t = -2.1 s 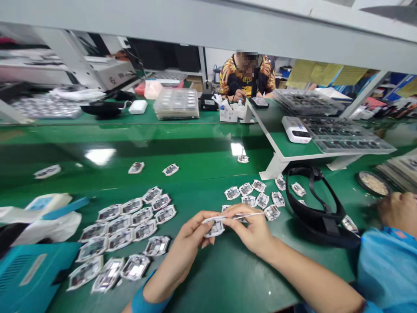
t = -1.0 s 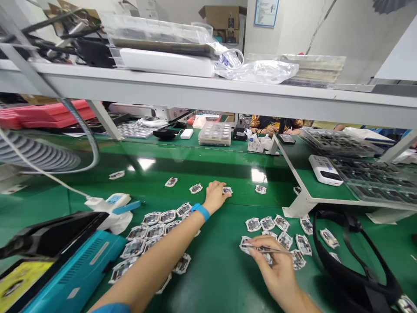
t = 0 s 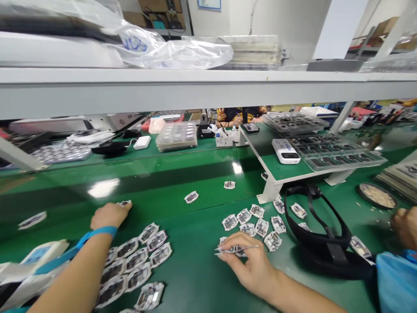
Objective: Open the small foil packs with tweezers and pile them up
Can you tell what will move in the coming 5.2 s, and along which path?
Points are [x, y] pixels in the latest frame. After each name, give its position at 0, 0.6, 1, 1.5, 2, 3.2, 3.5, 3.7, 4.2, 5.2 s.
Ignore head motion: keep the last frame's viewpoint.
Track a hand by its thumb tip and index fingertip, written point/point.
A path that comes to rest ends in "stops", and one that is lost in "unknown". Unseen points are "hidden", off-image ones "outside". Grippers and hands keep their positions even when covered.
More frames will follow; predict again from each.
metal tweezers: [237, 250] [259, 218] [263, 218] [266, 217] [262, 217] [238, 240] [234, 247] [236, 247] [235, 240] [240, 235]
small silver-white foil pack: [186, 201] [232, 204] [236, 206] [238, 223] [243, 225] hidden hidden hidden hidden hidden
small silver-white foil pack: [124, 204] [226, 204] hidden hidden hidden hidden hidden hidden hidden hidden
small silver-white foil pack: [229, 184] [229, 184] [229, 184] [229, 184] [229, 184] [218, 262] [215, 262] [215, 264] [211, 259] [212, 257]
left hand: [157, 196]/[155, 202] [234, 206]/[231, 203] [239, 207]/[236, 205] [225, 226]/[226, 230] [222, 192]/[216, 180] [223, 261]/[225, 254] [222, 260]/[224, 250] [224, 262]/[226, 251] [214, 250]/[221, 246] [221, 256]/[222, 246]
right hand: [223, 255]/[221, 252] [245, 219]/[243, 217] [247, 220]/[246, 219] [249, 220]/[247, 218] [246, 219]/[246, 217] [224, 245]/[224, 244] [222, 253]/[222, 252] [219, 256]/[219, 256] [225, 244]/[226, 246] [226, 242]/[228, 242]

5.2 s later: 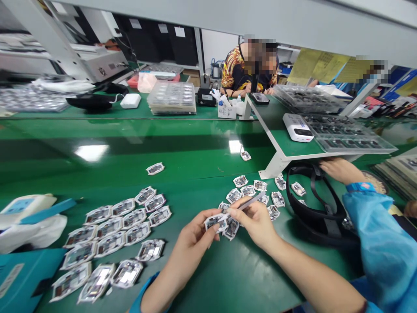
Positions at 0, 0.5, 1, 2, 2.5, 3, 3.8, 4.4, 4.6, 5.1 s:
right hand: [229, 210]/[231, 211] [230, 210]/[231, 210] [230, 212]/[230, 213] [236, 213]/[235, 213] [230, 211]/[232, 212] [231, 209]/[232, 210] [231, 210]/[232, 211] [231, 212]/[232, 213] [238, 207]/[237, 207] [233, 209]/[233, 208]

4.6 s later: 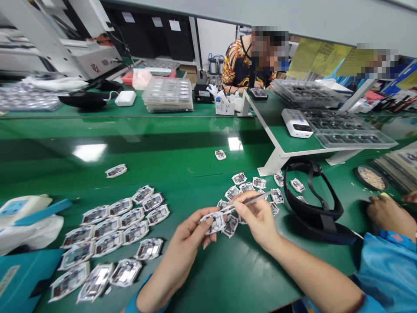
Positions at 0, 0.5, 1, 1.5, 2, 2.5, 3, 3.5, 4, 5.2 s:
metal tweezers: [245, 203] [247, 205] [243, 205] [242, 205] [242, 205] [243, 210] [237, 211] [240, 205] [241, 205] [239, 209]
left hand: [216, 215]/[219, 212] [218, 216]/[221, 213] [215, 216]/[219, 212] [216, 219]/[220, 213] [218, 218]/[220, 211] [218, 214]/[219, 212] [215, 215]/[222, 212] [215, 219]/[222, 212] [219, 223]/[223, 213] [216, 223]/[221, 215]
right hand: [236, 205]/[235, 205] [231, 207]/[231, 206] [229, 209]/[230, 209] [229, 207]/[230, 209] [230, 207]/[230, 209] [231, 211]/[230, 211] [224, 213]/[225, 214] [227, 208]/[228, 211] [228, 208]/[228, 210] [226, 213]/[227, 213]

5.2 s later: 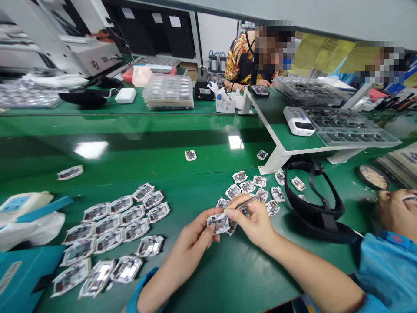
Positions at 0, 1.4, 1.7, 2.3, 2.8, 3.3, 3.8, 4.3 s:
metal tweezers: [240, 207] [244, 221] [246, 227] [244, 213] [238, 209] [241, 212] stops
left hand: [217, 221]/[221, 213] [214, 214]/[217, 220] [214, 214]/[218, 221] [215, 214]/[219, 221] [219, 214]/[219, 223] [218, 214]/[218, 222] [218, 215]/[218, 221] [217, 214]/[221, 213]
right hand: [227, 211]/[228, 211] [224, 226]/[222, 226] [224, 228]/[220, 230] [226, 217]/[224, 218] [226, 214]/[226, 215] [225, 218]/[224, 220] [226, 215]/[226, 216] [228, 215]/[226, 214]

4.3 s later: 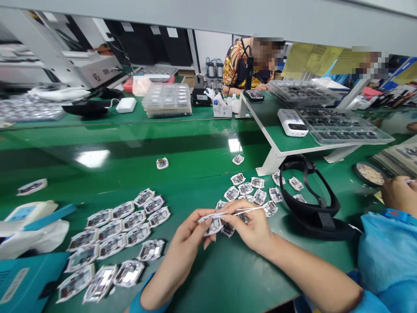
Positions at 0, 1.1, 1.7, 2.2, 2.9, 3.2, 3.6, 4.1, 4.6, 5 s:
metal tweezers: [238, 212] [244, 207] [242, 209] [243, 210] [236, 205] [236, 206] [238, 219] [240, 211] [238, 206] [239, 203]
small silver-white foil pack: [212, 224] [204, 187] [178, 167] stops
small silver-white foil pack: [162, 163] [162, 163] [163, 170] [164, 174] [204, 223] [195, 225] [189, 231] [192, 223] [199, 222] [197, 218]
left hand: [215, 216]/[219, 215] [210, 190]/[207, 184] unknown
right hand: [225, 216]/[224, 215] [227, 211]/[226, 209] [225, 214]/[225, 212] [226, 212]/[225, 212] [226, 209]/[227, 206] [226, 209]/[227, 208] [218, 225]/[216, 227] [227, 214]/[226, 216] [225, 210]/[226, 212] [226, 206]/[227, 209]

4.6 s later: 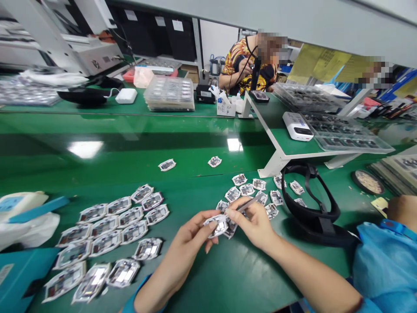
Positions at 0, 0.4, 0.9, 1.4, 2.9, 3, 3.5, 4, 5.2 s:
left hand: [220, 218]/[222, 214] [220, 220]/[220, 213] [221, 224]/[220, 214] [215, 221]/[221, 214] [216, 218]/[222, 215] [215, 218]/[221, 215] [217, 223]/[223, 215] [219, 227]/[222, 215] [216, 215]/[219, 219]

